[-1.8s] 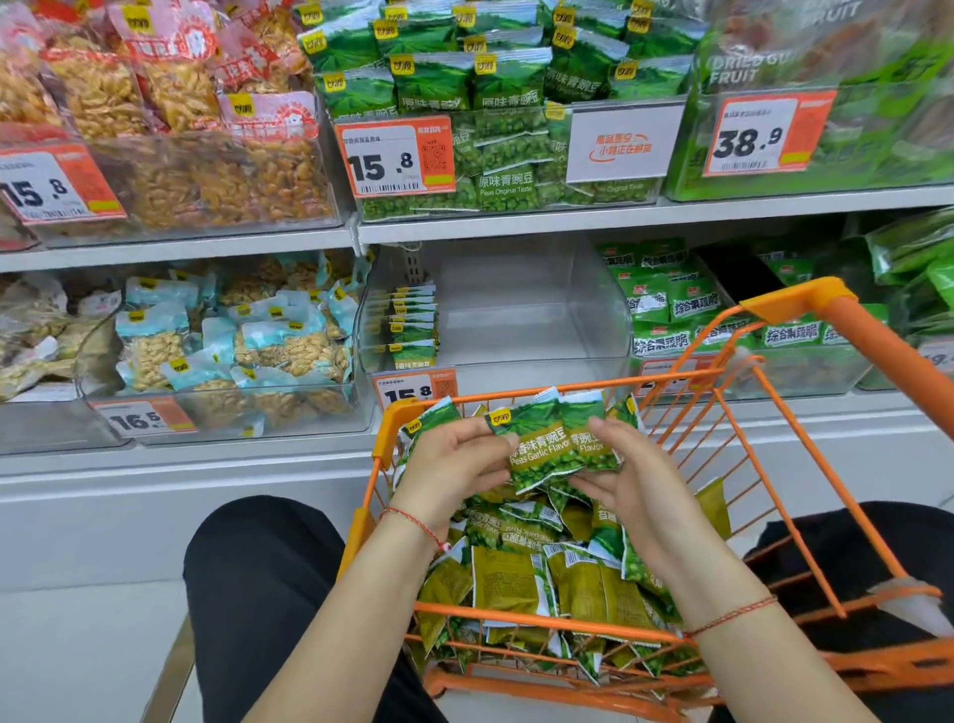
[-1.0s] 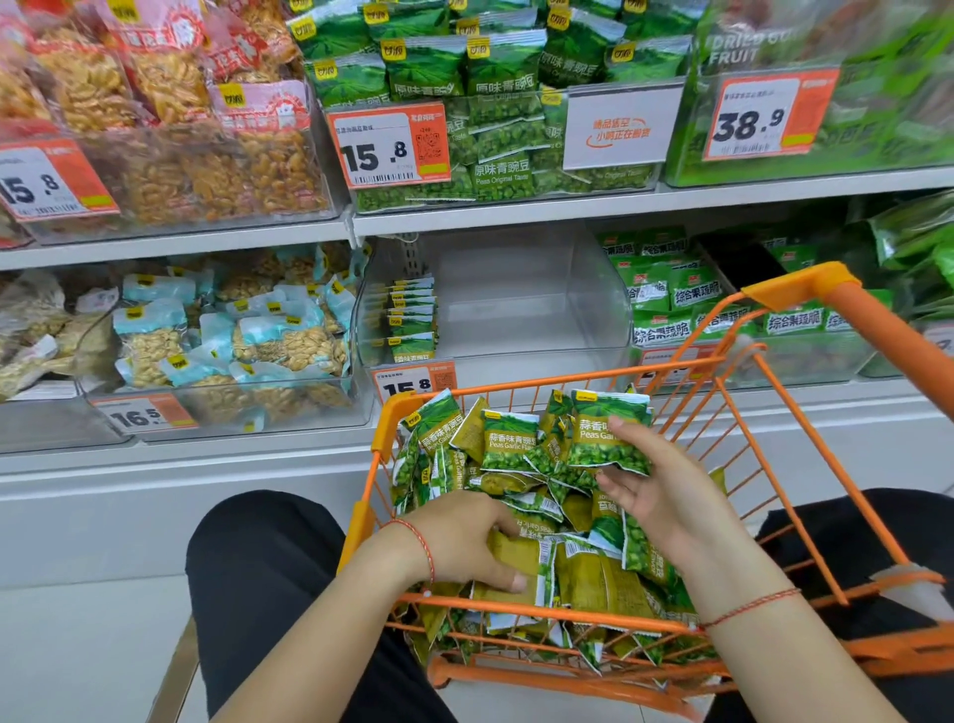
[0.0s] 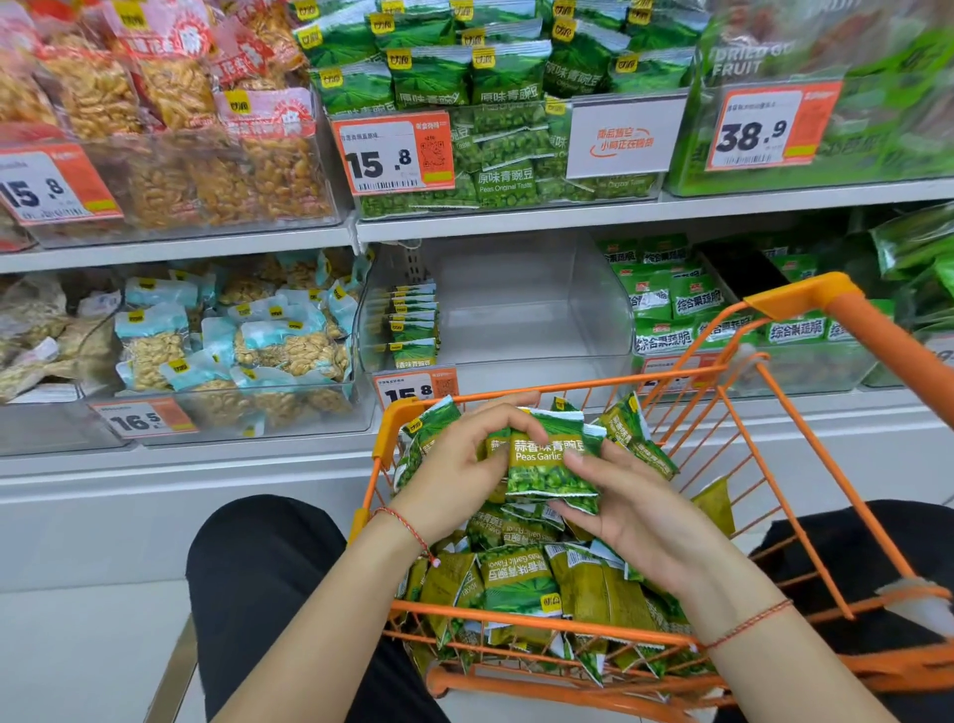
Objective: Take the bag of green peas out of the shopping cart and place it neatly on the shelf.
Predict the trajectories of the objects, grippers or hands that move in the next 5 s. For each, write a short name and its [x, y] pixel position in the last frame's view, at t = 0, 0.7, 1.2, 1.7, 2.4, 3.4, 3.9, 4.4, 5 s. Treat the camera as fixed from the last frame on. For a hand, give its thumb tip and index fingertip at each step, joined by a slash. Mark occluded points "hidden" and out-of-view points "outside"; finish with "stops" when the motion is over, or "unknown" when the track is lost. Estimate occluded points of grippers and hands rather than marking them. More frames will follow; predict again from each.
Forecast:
small stack of green garlic pea packets: [549, 455] [453, 327] [422, 354] [417, 370] [411, 363] [400, 357] [399, 358] [408, 356] [408, 356]
left hand: [499, 451]/[550, 439] [436, 318]/[438, 316] [319, 307]/[329, 293] [314, 300]/[328, 290] [316, 305]/[331, 293] [325, 309]/[339, 301] [319, 313]/[334, 303] [442, 416]/[437, 434] [470, 404]/[457, 414]
right hand: [568, 463]/[558, 420] [432, 330]/[444, 325] [414, 360]/[429, 362] [416, 388]/[428, 357] [408, 382]/[425, 371] [400, 373]/[433, 364] [411, 356]/[440, 368] [492, 425]/[508, 411] [494, 436]/[511, 442]

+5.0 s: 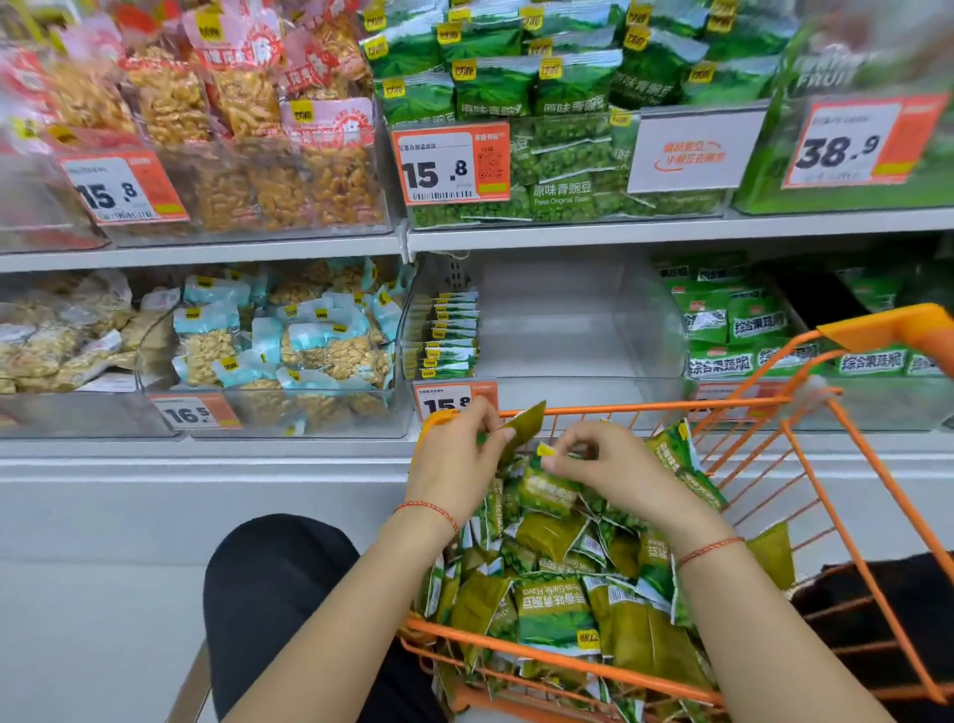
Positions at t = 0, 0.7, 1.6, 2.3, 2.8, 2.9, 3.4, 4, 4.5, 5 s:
small stack of green garlic pea packets: [549, 483] [552, 421] [534, 427] [519, 336] [499, 359] [494, 362] [469, 387] [451, 381] stops
left hand: [511, 423]/[499, 433] [544, 430]/[524, 436] [523, 413]/[514, 385] [437, 354]/[440, 345] [440, 373]/[435, 352] [437, 367]/[435, 352] [433, 361]/[436, 342] [405, 332]/[408, 320] [404, 338]/[401, 317] [403, 337]/[401, 316]
right hand: [535, 457]/[552, 465] [559, 426]/[550, 404] [541, 425]/[529, 408] [517, 338]/[514, 326] [495, 359]/[480, 338] [489, 365]/[472, 345] [471, 391]/[464, 379] [453, 366]/[479, 402] [450, 367]/[458, 393] [457, 320]/[462, 350]

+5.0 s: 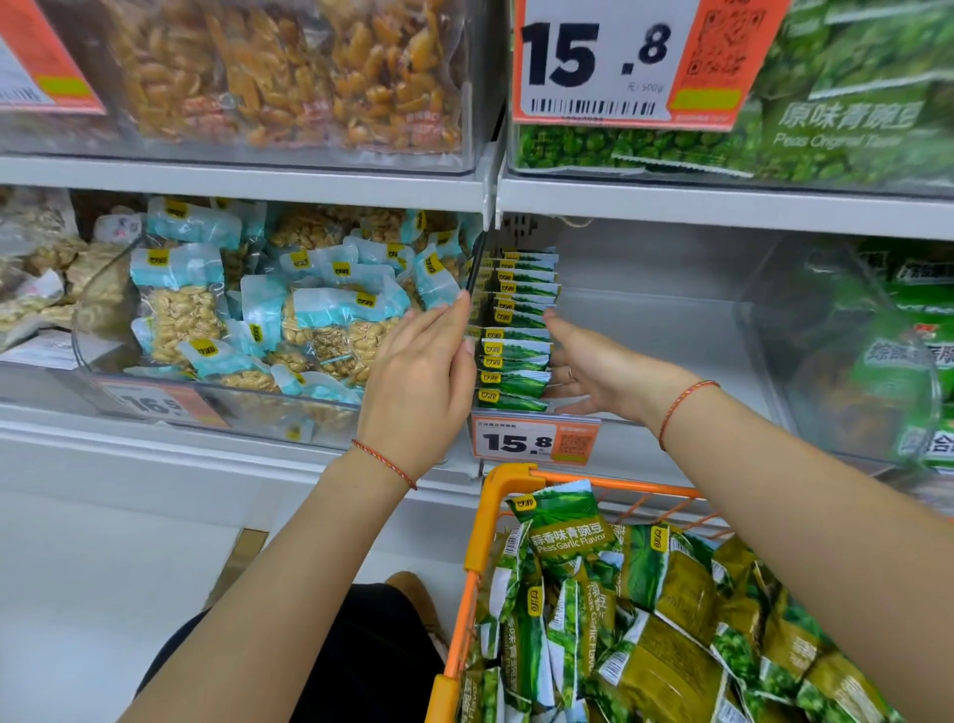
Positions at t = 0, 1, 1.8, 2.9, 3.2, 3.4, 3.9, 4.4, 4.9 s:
small stack of green garlic pea packets: [563, 523] [570, 520] [673, 540] [843, 539] [837, 545] [833, 540] [785, 521] [789, 535] [786, 531]
left hand: [464, 341]/[461, 300] [588, 593]/[582, 549] [636, 530]/[644, 566] [711, 678]/[705, 607] outside/[709, 605] [634, 722]/[704, 619] [593, 562]/[632, 567] outside/[718, 633] [626, 685]/[642, 637]
right hand: [539, 308]/[532, 342] [587, 531]/[600, 515] [769, 595]/[729, 559] [917, 522]/[869, 509] [916, 542]/[891, 547] [914, 543]/[899, 549] [857, 546]/[845, 519] [842, 547]/[812, 530] [850, 546]/[805, 518]

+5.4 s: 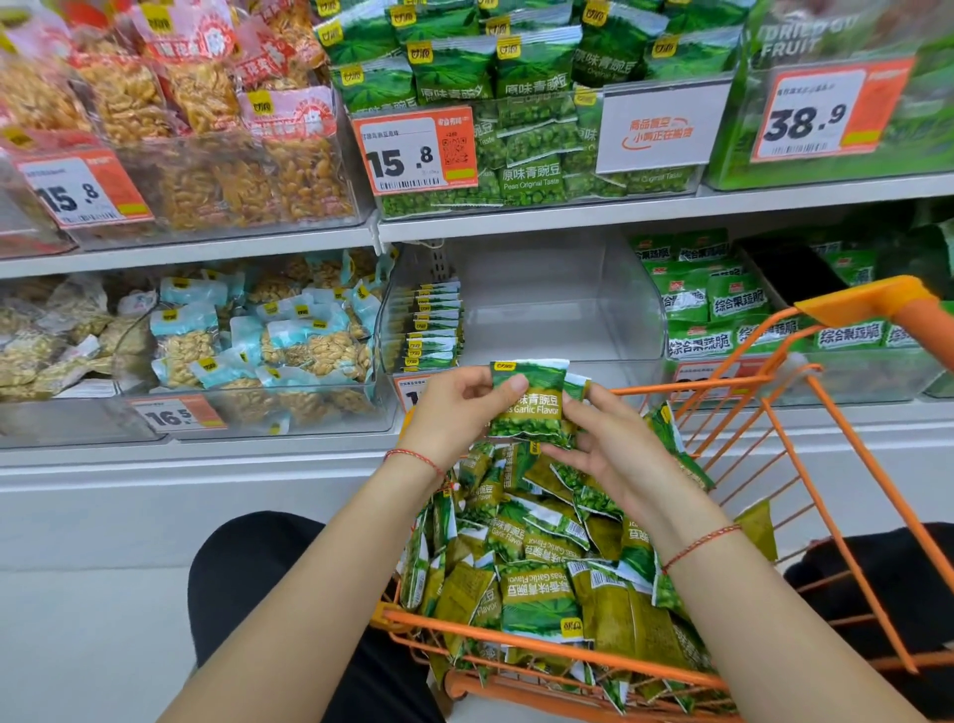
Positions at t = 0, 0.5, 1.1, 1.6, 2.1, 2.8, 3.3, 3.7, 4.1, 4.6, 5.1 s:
small stack of green garlic pea packets: [532, 401] [541, 402] [541, 403] [502, 327] [498, 312] [487, 302] stops
left hand: [524, 378]/[488, 405] [528, 378]/[511, 368] [527, 377]/[511, 366] [481, 311]/[484, 352] [409, 329]/[413, 328] [407, 328]/[414, 329] [407, 329]/[414, 331] [408, 329]/[415, 331] [408, 329]/[414, 330] [406, 329]/[415, 329] [448, 347]/[457, 344]
right hand: [552, 398]/[543, 389] [535, 405]/[547, 378] [525, 403]/[535, 374] [497, 335]/[499, 314] [490, 311]/[499, 297] [482, 311]/[492, 302] [476, 312]/[496, 293] [476, 314]/[494, 305] [482, 305]/[495, 309] [486, 304]/[500, 313] [532, 300]/[527, 308]

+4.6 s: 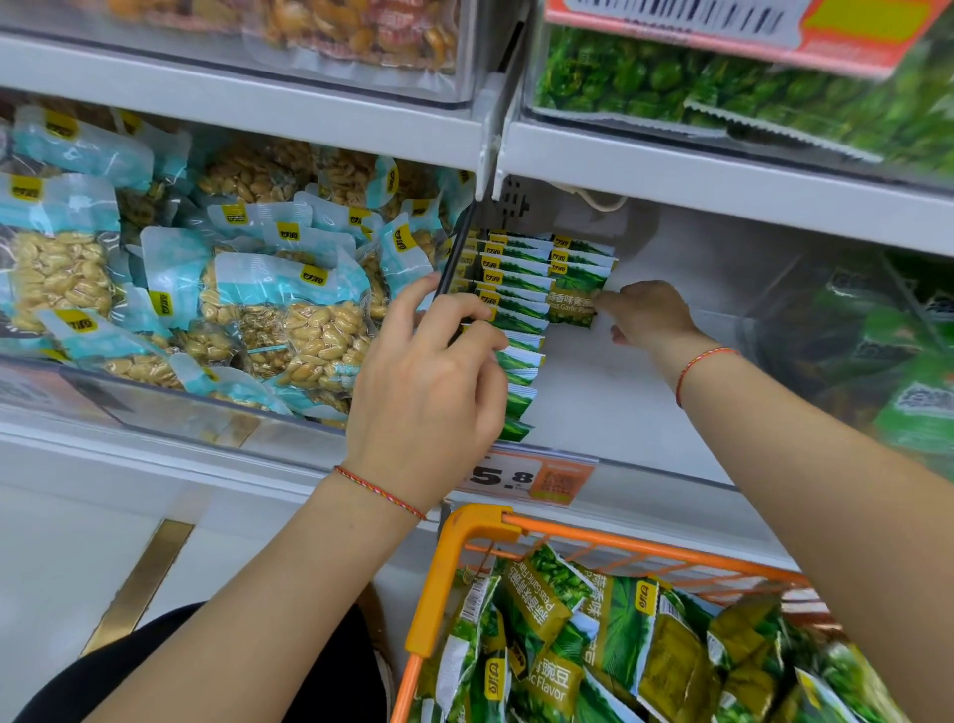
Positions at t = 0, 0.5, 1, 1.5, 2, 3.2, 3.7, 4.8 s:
left hand: [475, 344]/[487, 341] [610, 493]/[610, 461] outside/[761, 705] outside/[783, 644] outside/[919, 638] outside outside/[894, 652] outside
right hand: [588, 294]/[605, 312] [777, 385]/[772, 406] outside outside/[921, 689] outside outside outside outside

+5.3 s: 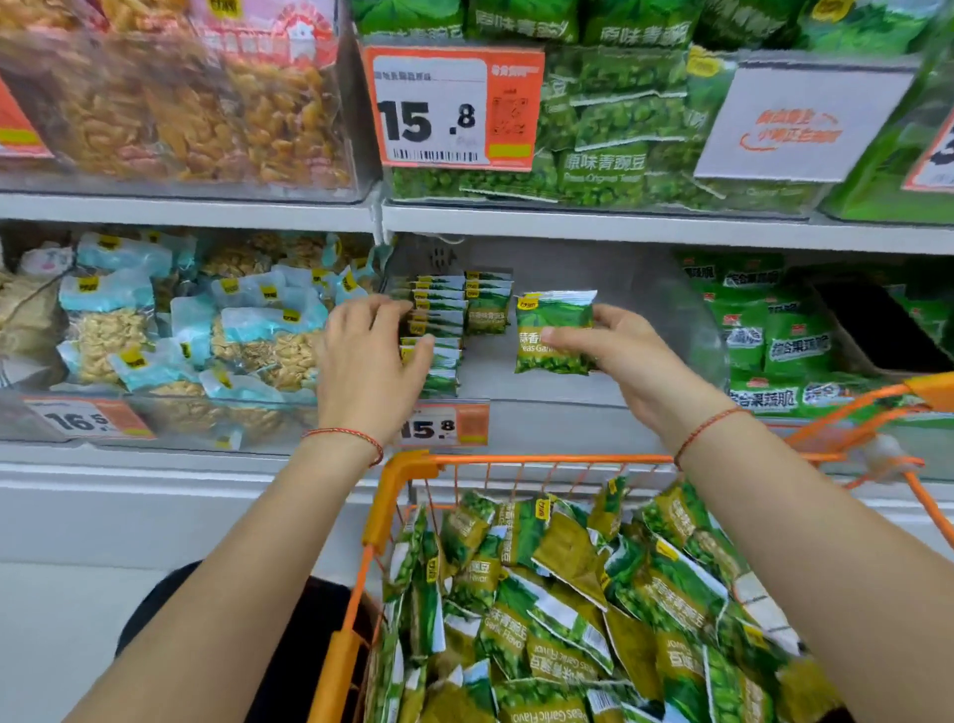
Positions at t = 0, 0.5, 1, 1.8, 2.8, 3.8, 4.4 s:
small stack of green garlic pea packets: [553, 331] [491, 321] [490, 322] [493, 322] [490, 329] stops
green garlic pea packet: hidden hidden hidden hidden [655, 574] [706, 636] [661, 556]
left hand: [424, 331]/[403, 306] [405, 328]/[395, 300] [402, 332]/[398, 306] [401, 333]/[398, 308] [464, 355]/[465, 328] [702, 636]/[653, 542] [620, 540]/[611, 531]
right hand: [536, 328]/[558, 302] [483, 336]/[484, 316] [481, 333]/[493, 316] [477, 337]/[522, 290] [543, 327]/[556, 356] [690, 625]/[720, 616] [648, 570]/[644, 526]

